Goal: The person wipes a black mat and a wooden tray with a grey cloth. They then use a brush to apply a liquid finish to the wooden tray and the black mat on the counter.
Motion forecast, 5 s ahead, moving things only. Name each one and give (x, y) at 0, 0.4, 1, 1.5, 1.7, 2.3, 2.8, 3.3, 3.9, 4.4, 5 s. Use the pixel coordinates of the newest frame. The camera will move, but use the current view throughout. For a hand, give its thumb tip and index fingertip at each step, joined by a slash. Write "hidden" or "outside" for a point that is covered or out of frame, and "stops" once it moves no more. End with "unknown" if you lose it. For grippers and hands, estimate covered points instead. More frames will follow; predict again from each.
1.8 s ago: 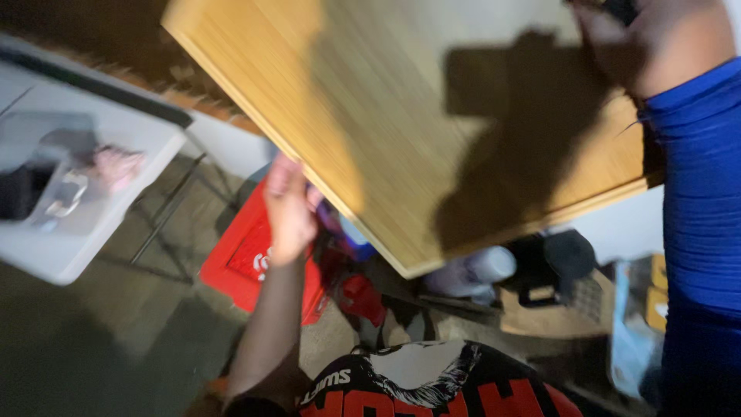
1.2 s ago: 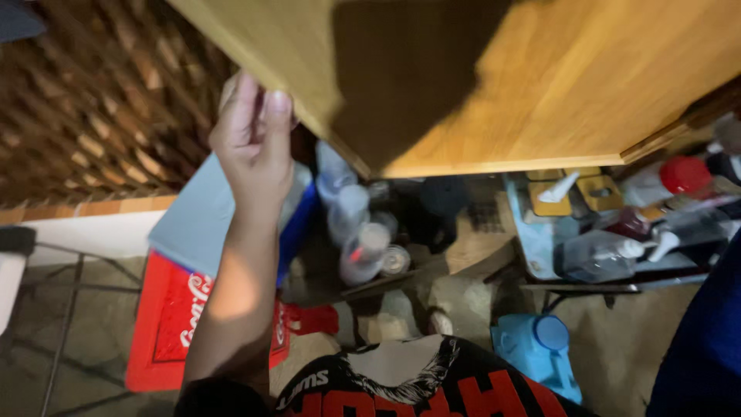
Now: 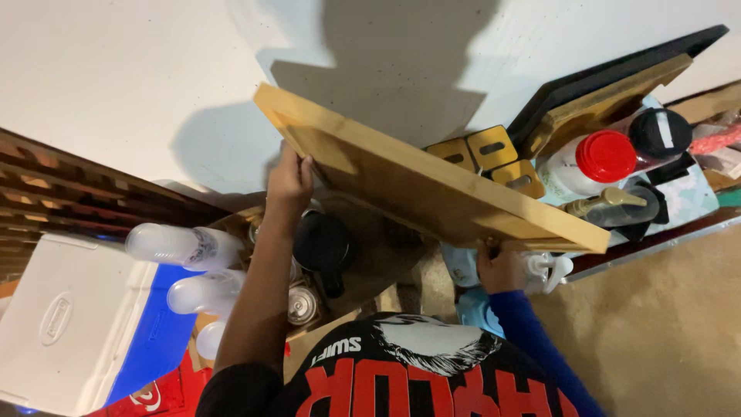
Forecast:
wooden tray: (417, 185) (411, 165) (399, 154) (407, 189) (407, 189) hidden hidden hidden hidden hidden hidden
brush with white bristles and black handle: (492, 248) (485, 213) (489, 191) (572, 301) outside outside outside outside outside outside outside
left hand: (306, 157)/(302, 142) (305, 160)/(298, 145) (305, 156)/(297, 145) (399, 202)/(390, 202) (604, 354)/(578, 351) outside outside outside outside outside outside
right hand: (479, 241)/(492, 252) (473, 210)/(489, 206) (469, 198)/(490, 190) (637, 293)/(591, 276) outside outside outside outside unknown

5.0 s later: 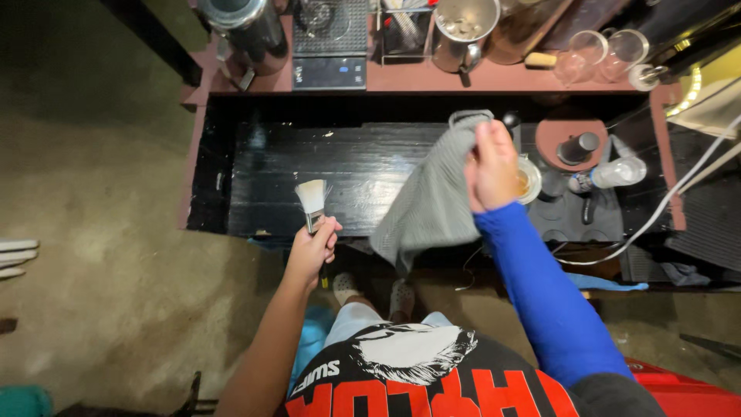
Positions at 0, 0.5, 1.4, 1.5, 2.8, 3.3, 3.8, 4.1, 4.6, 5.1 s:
brush with white bristles and black handle: (315, 220) (291, 217) (218, 212) (210, 218) (189, 218) (197, 224) (180, 225) (191, 222) (206, 195) (254, 167)
grey cloth: (434, 197) (410, 172) (392, 168) (384, 157) (241, 165) (373, 128) (259, 187) (384, 134) (315, 178) (325, 179)
left hand: (331, 219)/(336, 229) (307, 215)/(313, 226) (239, 214)/(243, 223) (230, 219)/(235, 226) (208, 217)/(213, 222) (212, 222)/(219, 228) (200, 219)/(208, 227) (209, 217)/(216, 225) (226, 191)/(233, 201) (270, 167)/(276, 177)
right hand: (481, 128)/(481, 134) (384, 189)/(402, 155) (378, 97)/(389, 92) (362, 83)/(373, 77) (217, 196)/(199, 176) (321, 139)/(333, 100) (253, 219)/(224, 197) (346, 134)/(353, 109) (306, 200)/(286, 176) (308, 200)/(291, 171)

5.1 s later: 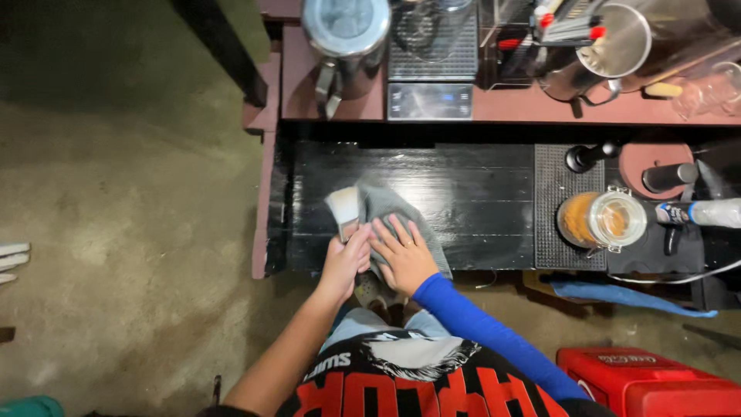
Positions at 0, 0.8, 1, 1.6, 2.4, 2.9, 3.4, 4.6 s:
brush with white bristles and black handle: (348, 226) (329, 243) (314, 252) (317, 221) (356, 180) (388, 182) (387, 223) (335, 287)
grey cloth: (399, 226) (474, 179) (418, 170) (334, 162) (405, 233) (524, 205) (472, 202) (465, 230)
left hand: (366, 228)/(371, 238) (344, 237)/(349, 247) (330, 247)/(337, 253) (309, 222)/(333, 224) (358, 188)/(353, 186) (386, 193)/(383, 186) (388, 227)/(395, 225) (293, 254)/(291, 247)
right hand: (393, 259)/(379, 226) (466, 125)/(475, 111) (404, 116)/(412, 98) (331, 219)/(330, 188) (402, 265)/(382, 235) (489, 221)/(500, 192) (447, 229)/(456, 203) (348, 286)/(340, 275)

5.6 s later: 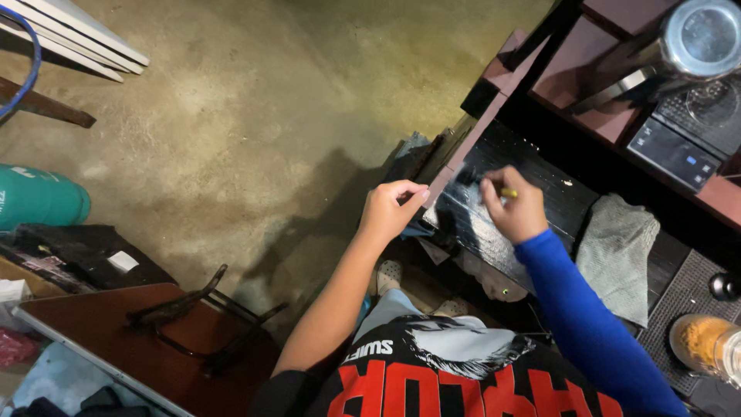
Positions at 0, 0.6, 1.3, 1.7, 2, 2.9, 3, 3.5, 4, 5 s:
brush with white bristles and black handle: (484, 183) (422, 231) (413, 237) (416, 239) (421, 231) (434, 211) (415, 240) (471, 254) (514, 211) (553, 266)
left hand: (425, 193)/(423, 188) (430, 188)/(427, 183) (432, 184)/(430, 179) (434, 185)/(431, 179) (432, 187)/(429, 182) (424, 212)/(419, 189) (423, 212)/(416, 189) (360, 154)/(376, 128) (370, 146)/(374, 123) (505, 247)/(487, 249)
right hand: (478, 188)/(481, 185) (432, 234)/(435, 227) (409, 247)/(414, 242) (412, 251)/(415, 244) (431, 235)/(435, 236) (434, 212)/(440, 212) (431, 233)/(434, 236) (506, 239)/(504, 248) (525, 231)/(521, 226) (616, 276)/(586, 274)

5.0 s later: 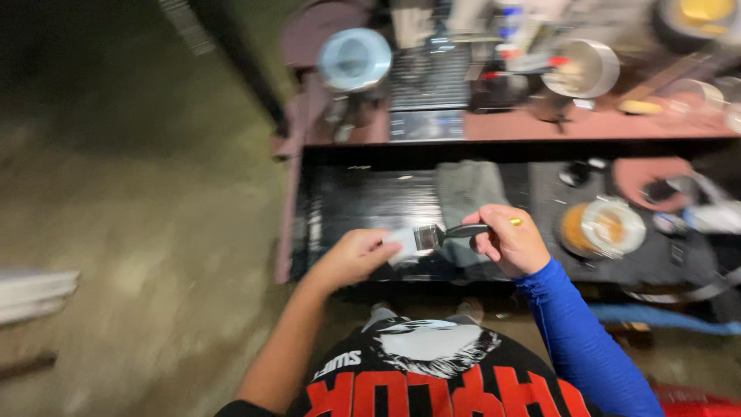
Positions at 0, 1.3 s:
brush with white bristles and black handle: (442, 235) outside
left hand: (394, 247)/(388, 256) (618, 255)/(593, 198)
right hand: (488, 212)/(470, 225) outside

